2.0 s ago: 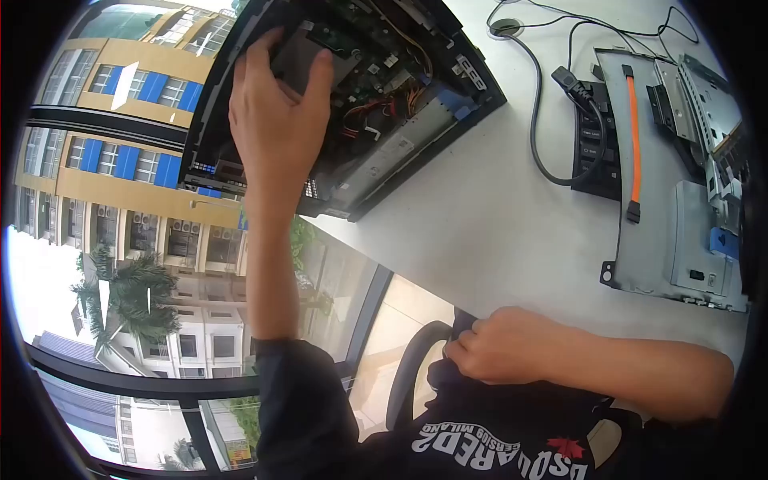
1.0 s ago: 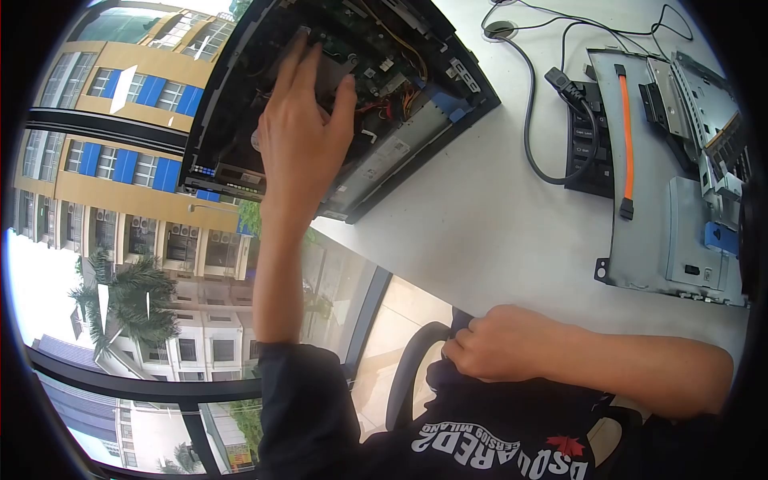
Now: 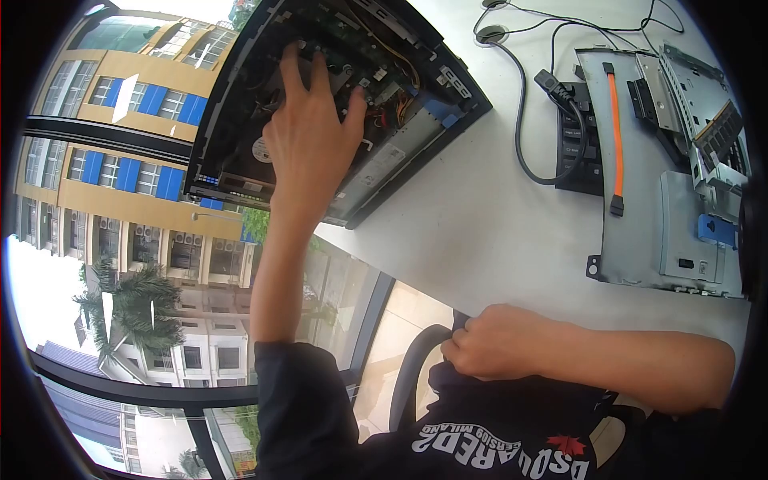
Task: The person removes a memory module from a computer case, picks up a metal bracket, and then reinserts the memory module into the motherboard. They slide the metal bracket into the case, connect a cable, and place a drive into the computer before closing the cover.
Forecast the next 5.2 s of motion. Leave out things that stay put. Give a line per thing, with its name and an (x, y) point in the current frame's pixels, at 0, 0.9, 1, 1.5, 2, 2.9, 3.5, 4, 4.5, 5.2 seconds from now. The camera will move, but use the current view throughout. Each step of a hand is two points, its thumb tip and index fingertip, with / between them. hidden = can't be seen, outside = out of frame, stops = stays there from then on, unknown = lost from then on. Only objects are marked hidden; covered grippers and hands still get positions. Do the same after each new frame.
left hand: (356, 92)/(313, 56) (350, 90)/(297, 57) (352, 93)/(301, 59) (342, 90)/(301, 61) (363, 114)/(331, 80) (320, 77)/(301, 46) (321, 89)/(303, 52) (320, 87)/(302, 50) (315, 158)/(308, 140) (351, 191)/(309, 165)

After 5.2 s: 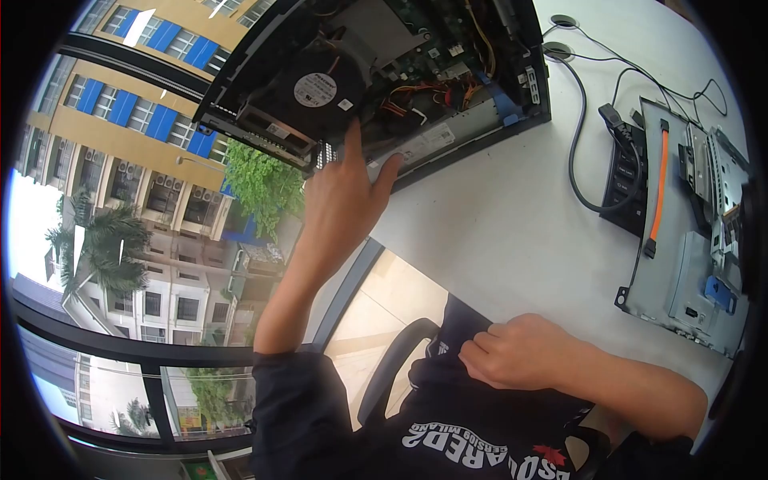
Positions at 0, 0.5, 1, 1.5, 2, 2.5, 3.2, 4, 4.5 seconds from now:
left hand: (393, 163)/(349, 123) (430, 192)/(396, 144) (387, 181)/(368, 149) (386, 183)/(376, 152) (392, 177)/(381, 146) (397, 164)/(378, 140) (399, 164)/(381, 139) (389, 175)/(380, 144) (387, 176)/(382, 149)

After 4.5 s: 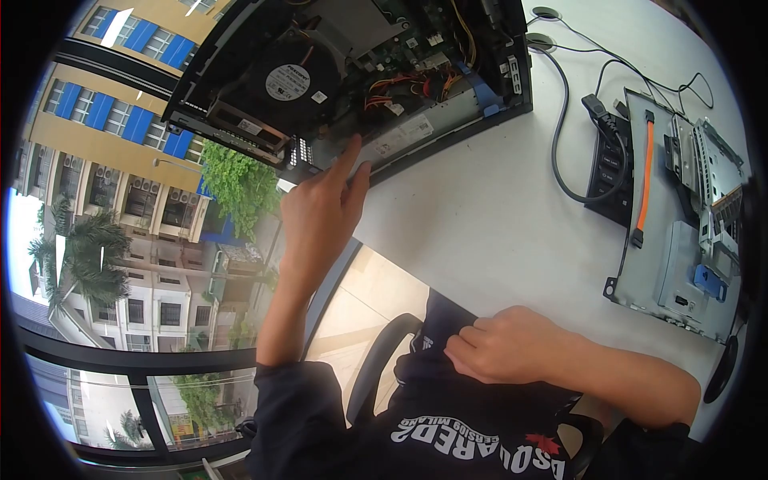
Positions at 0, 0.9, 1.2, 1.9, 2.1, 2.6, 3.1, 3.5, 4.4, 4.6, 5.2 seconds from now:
left hand: (364, 170)/(359, 142) (362, 162)/(361, 145) (358, 165)/(359, 144) (357, 160)/(356, 140) (362, 170)/(355, 141) (363, 188)/(339, 148) (358, 189)/(340, 158) (365, 197)/(338, 157) (370, 211)/(331, 164) (376, 215)/(335, 168) (368, 213)/(331, 167)

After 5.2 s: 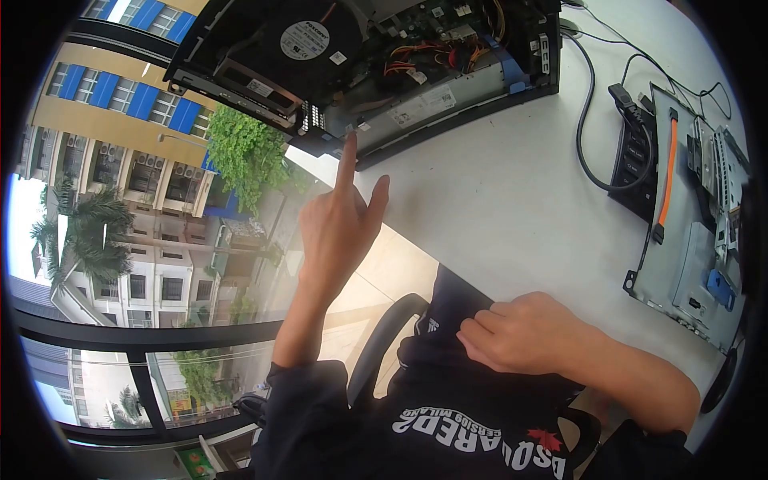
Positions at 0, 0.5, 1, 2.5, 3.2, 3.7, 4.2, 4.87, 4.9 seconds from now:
left hand: (383, 185)/(346, 135) (378, 184)/(348, 137) (377, 182)/(349, 133) (384, 175)/(368, 132) stops

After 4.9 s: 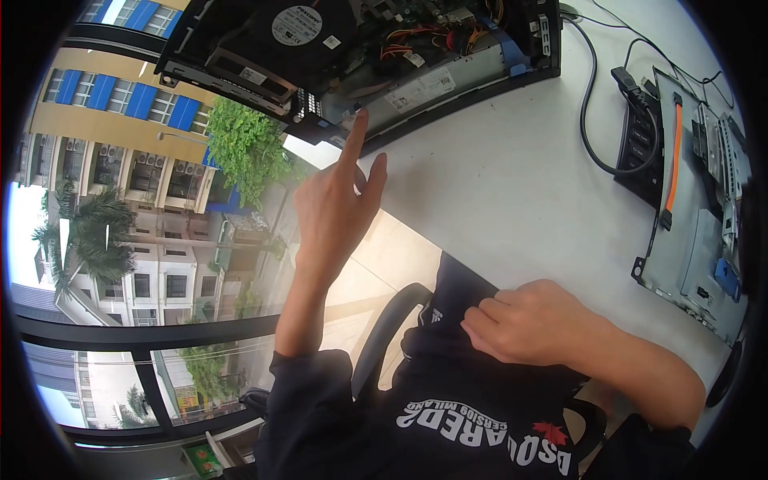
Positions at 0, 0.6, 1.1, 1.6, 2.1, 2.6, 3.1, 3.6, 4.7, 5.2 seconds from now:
black hinged expansion-slot latch: (306, 128) (306, 128) (306, 128) (303, 135) (290, 137) (286, 144) (288, 143) (283, 140) (284, 142) (290, 144)
left hand: (376, 163)/(361, 116) (381, 168)/(363, 119) (319, 142)/(272, 128) (329, 123)/(286, 109) (293, 144)/(297, 129) (309, 112)/(289, 111) (308, 115)/(287, 114) (304, 102)/(275, 106) (307, 115)/(278, 109) (319, 111)/(283, 110)

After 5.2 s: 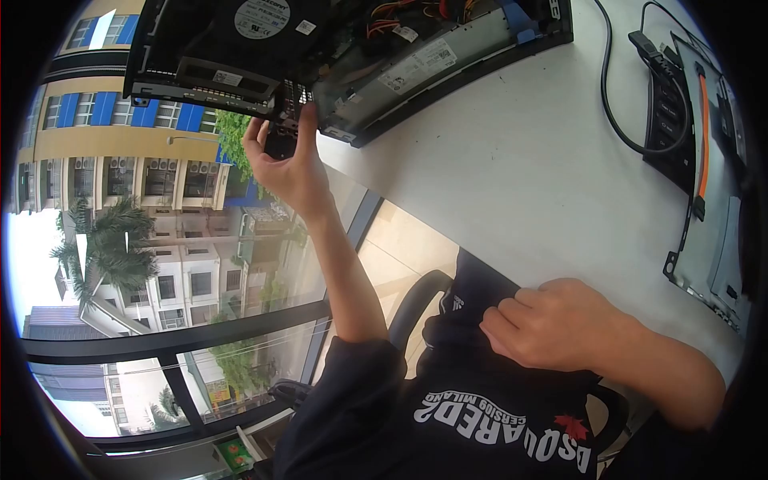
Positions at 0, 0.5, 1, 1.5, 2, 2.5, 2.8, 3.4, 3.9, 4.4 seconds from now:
black hinged expansion-slot latch: (281, 142) (283, 140) (284, 139) (283, 138) (280, 136) (281, 137) (280, 142) (279, 142) (294, 129) (296, 123)
left hand: (307, 102)/(270, 106) (308, 106)/(265, 112) (306, 103)/(256, 110) (311, 103)/(259, 111) (306, 95)/(250, 111) (320, 107)/(256, 102) (313, 118)/(271, 110) (292, 131)/(282, 121) (287, 138)/(275, 125) (310, 121)/(297, 115)

